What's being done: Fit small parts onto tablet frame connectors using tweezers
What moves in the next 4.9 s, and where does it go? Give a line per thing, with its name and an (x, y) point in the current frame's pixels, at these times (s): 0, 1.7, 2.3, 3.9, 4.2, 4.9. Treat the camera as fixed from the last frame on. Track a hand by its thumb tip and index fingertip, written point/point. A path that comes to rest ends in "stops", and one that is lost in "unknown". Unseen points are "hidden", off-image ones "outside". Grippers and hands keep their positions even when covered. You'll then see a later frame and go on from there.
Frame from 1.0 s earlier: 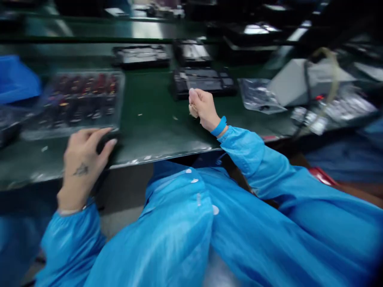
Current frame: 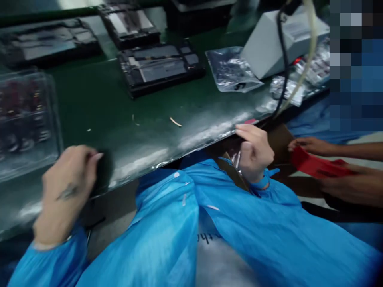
blue plastic bin: hidden outside (65, 79) (73, 87) stops
black tablet frame with silver panel: hidden hidden hidden hidden (85, 23) (165, 127)
black tweezers: hidden hidden hidden (155, 31) (218, 54) (278, 76)
left hand: (103, 155)/(105, 156) outside (75, 103)/(90, 102) unknown
right hand: (242, 142)/(232, 128) (164, 128)/(147, 127) (111, 64)/(108, 68) (148, 56)/(147, 52) unknown

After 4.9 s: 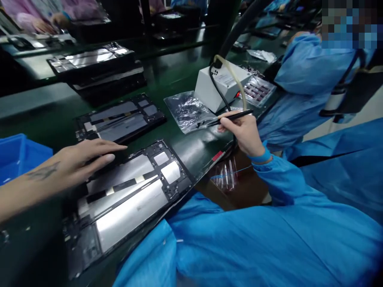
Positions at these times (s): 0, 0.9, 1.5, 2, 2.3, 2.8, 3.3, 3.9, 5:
black tablet frame with silver panel: (129, 199) (136, 184) (134, 190) (135, 183) (135, 183) (135, 183) (140, 190) (134, 197) (123, 198)
black tweezers: (227, 119) (217, 118) (214, 122) (269, 128) (353, 161) (306, 150) (206, 126) (118, 137) (119, 144)
left hand: (114, 156)/(124, 147) (131, 158)/(149, 150) (128, 160)/(147, 153) (198, 145)/(205, 145) (290, 143)/(299, 132) (268, 167)/(271, 140) (96, 181)/(105, 167) (100, 183)/(109, 170) (99, 183)/(110, 171)
right hand: (221, 118)/(219, 117) (208, 120)/(205, 121) (205, 124)/(203, 124) (269, 127)/(255, 127) (353, 152)/(336, 148) unknown

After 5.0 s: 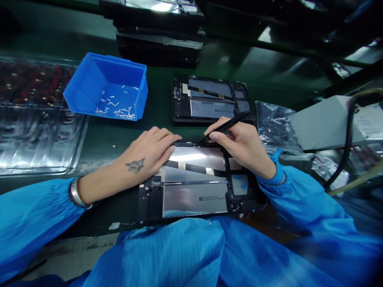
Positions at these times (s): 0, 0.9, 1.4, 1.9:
black tablet frame with silver panel: (199, 179) (206, 191) (205, 186) (205, 186)
black tweezers: (224, 128) (237, 124) (229, 122) (229, 119)
clear plastic tray of cables: (37, 116) (37, 116) (37, 116) outside
left hand: (175, 147)/(180, 139) (176, 150)/(183, 140) (93, 127)/(109, 117) (45, 177)/(53, 162)
right hand: (208, 135)/(205, 136) (215, 130)/(211, 131) (213, 126)/(210, 131) (218, 123)/(212, 127)

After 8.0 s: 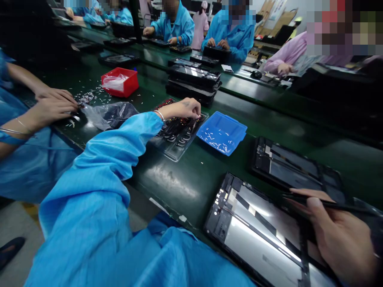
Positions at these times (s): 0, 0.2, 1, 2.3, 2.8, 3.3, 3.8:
black tweezers: hidden hidden (316, 177) (303, 181) (312, 181) (311, 181) (330, 183)
thin black flex cable: hidden (201, 114) (293, 172) (283, 193) (287, 193) (287, 193) (306, 174)
left hand: (195, 116)/(197, 115) (206, 107)/(208, 106) (220, 147)/(218, 149) (248, 138)/(241, 140) (237, 132)/(235, 134) (227, 131)/(234, 127) (325, 173)/(291, 177)

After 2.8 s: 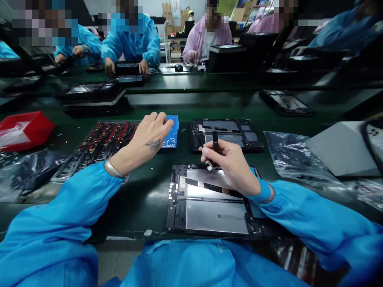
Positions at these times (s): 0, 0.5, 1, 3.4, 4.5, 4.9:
black tweezers: (215, 142) (215, 143) (222, 138) hidden (226, 160) (242, 173)
thin black flex cable: (207, 159) (207, 160) (207, 140) hidden (201, 157) (219, 173)
left hand: (161, 130)/(164, 131) (158, 131)/(163, 125) (211, 135)/(201, 147) (141, 235)/(147, 224) (196, 160)/(193, 164) (196, 166)/(197, 165)
right hand: (201, 148)/(202, 152) (200, 148)/(201, 151) (205, 145)/(203, 143) unknown

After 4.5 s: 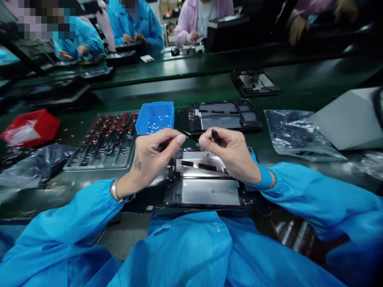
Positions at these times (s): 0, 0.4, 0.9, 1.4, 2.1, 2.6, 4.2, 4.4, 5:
black tablet frame with silver panel: (211, 179) (211, 179) (211, 179) (211, 179) (211, 179) (211, 179) (216, 167) (224, 162) (248, 144)
black tweezers: (215, 136) (236, 152) (239, 150) (240, 150) (241, 149) (240, 151) (264, 188) (274, 182) (307, 164)
thin black flex cable: (190, 136) (213, 153) (218, 152) (219, 151) (220, 151) (220, 151) (227, 131) hidden hidden
left hand: (185, 139)/(184, 143) (190, 148)/(193, 147) (198, 158)/(201, 155) (201, 158)/(202, 158) (199, 158)/(209, 153) (199, 158)/(210, 153) (218, 130)/(227, 124) (217, 126)/(213, 131) (208, 121)/(193, 143)
right hand: (197, 139)/(205, 148) (229, 153)/(228, 156) (232, 152)/(234, 157) (229, 152)/(235, 156) (230, 151)/(237, 156) (232, 153)/(237, 156) (238, 195)/(226, 189) unknown

